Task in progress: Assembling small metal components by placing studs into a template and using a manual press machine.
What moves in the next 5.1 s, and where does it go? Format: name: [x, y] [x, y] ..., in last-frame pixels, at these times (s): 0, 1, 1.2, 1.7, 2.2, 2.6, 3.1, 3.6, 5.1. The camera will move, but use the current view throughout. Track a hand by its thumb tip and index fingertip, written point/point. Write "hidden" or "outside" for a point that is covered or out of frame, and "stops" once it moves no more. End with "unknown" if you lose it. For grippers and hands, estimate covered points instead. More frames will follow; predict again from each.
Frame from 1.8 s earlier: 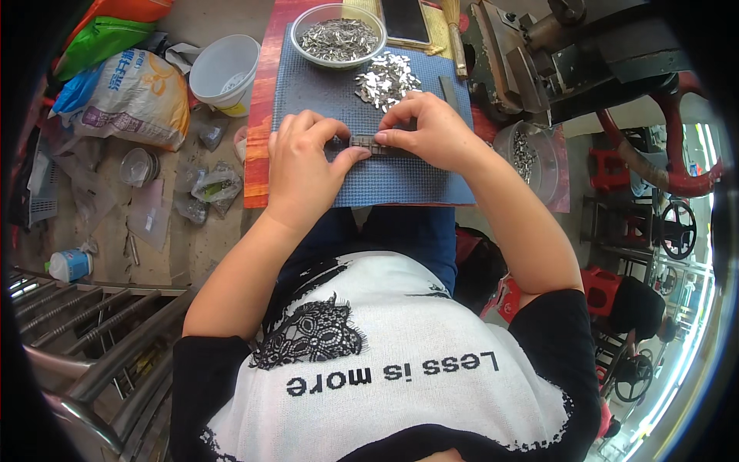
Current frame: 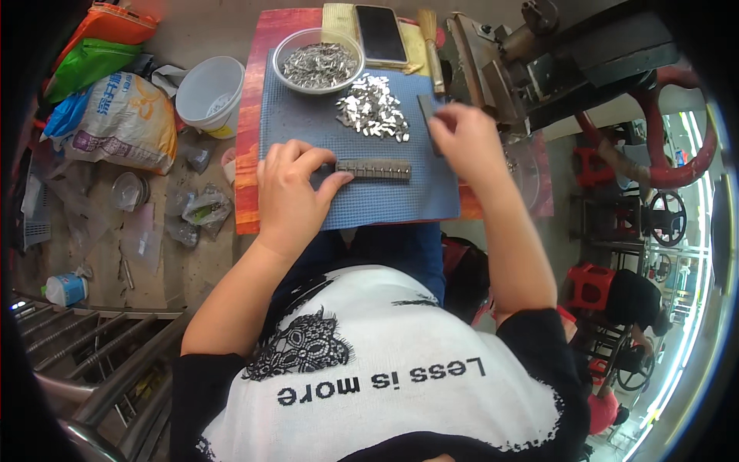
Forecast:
slotted dark metal template bar: [374, 172] [365, 177] [377, 178] [503, 94] [497, 91] [499, 91] [490, 73] [493, 84] [531, 154]
flat grey metal cover strip: [430, 122] [366, 167] [378, 171] [514, 89] [507, 88] [509, 88] [497, 71] [501, 81] [426, 121]
left hand: [347, 175]/[332, 161] [340, 171]/[331, 160] [352, 176]/[345, 157] [511, 136]/[490, 41] [507, 129]/[486, 40] [511, 133]/[486, 38] [502, 103]/[474, 17] [507, 121]/[471, 26] [422, 135]/[410, 90]
right hand: [426, 115]/[435, 112] [390, 180]/[386, 161] [400, 183]/[399, 165] [516, 100]/[525, 100] [509, 99]/[514, 103] [631, 155]/[640, 175] [679, 156]/[683, 163] [645, 157]/[656, 170] [536, 154]/[520, 149]

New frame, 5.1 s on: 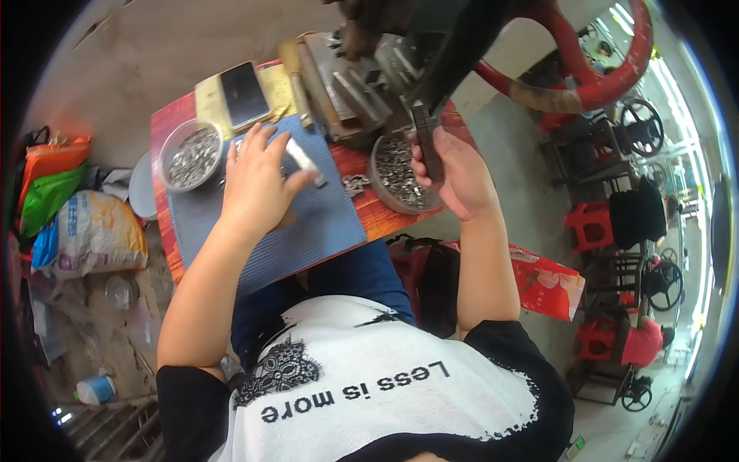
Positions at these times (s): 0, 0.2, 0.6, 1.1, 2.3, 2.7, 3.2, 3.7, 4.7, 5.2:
slotted dark metal template bar: [426, 141] [326, 188] [268, 226] stops
left hand: [305, 174]/[280, 137] [245, 155]/[237, 154] [252, 230]/[245, 217] [249, 195]/[244, 190] [243, 211]/[240, 204] [248, 235]/[243, 228] [262, 198]/[264, 186] [261, 189]/[262, 178] [252, 237]/[250, 228] [263, 193]/[265, 185]
right hand: [426, 140]/[409, 142] [325, 202]/[324, 174] [269, 207]/[269, 195] [275, 194]/[274, 185] [283, 191]/[284, 182] [303, 217]/[300, 208] [294, 188]/[294, 179] [292, 226]/[290, 217] [284, 226]/[284, 216] [291, 187]/[292, 180]

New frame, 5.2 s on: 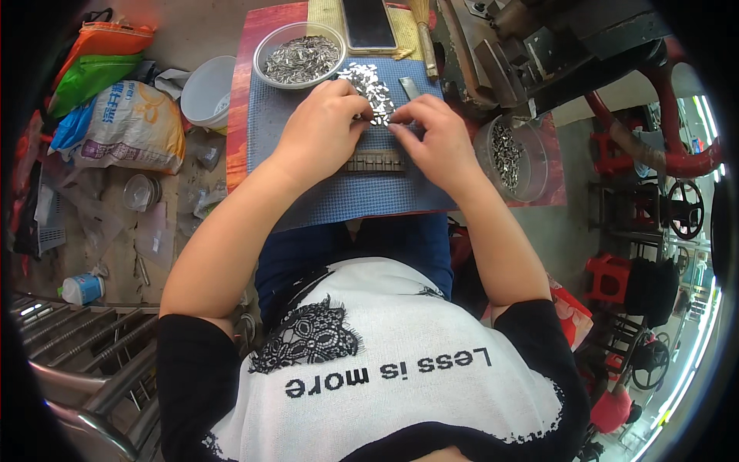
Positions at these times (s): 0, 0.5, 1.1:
left hand: [361, 125]/[366, 118] [370, 122]/[371, 117] [348, 162]/[343, 151]

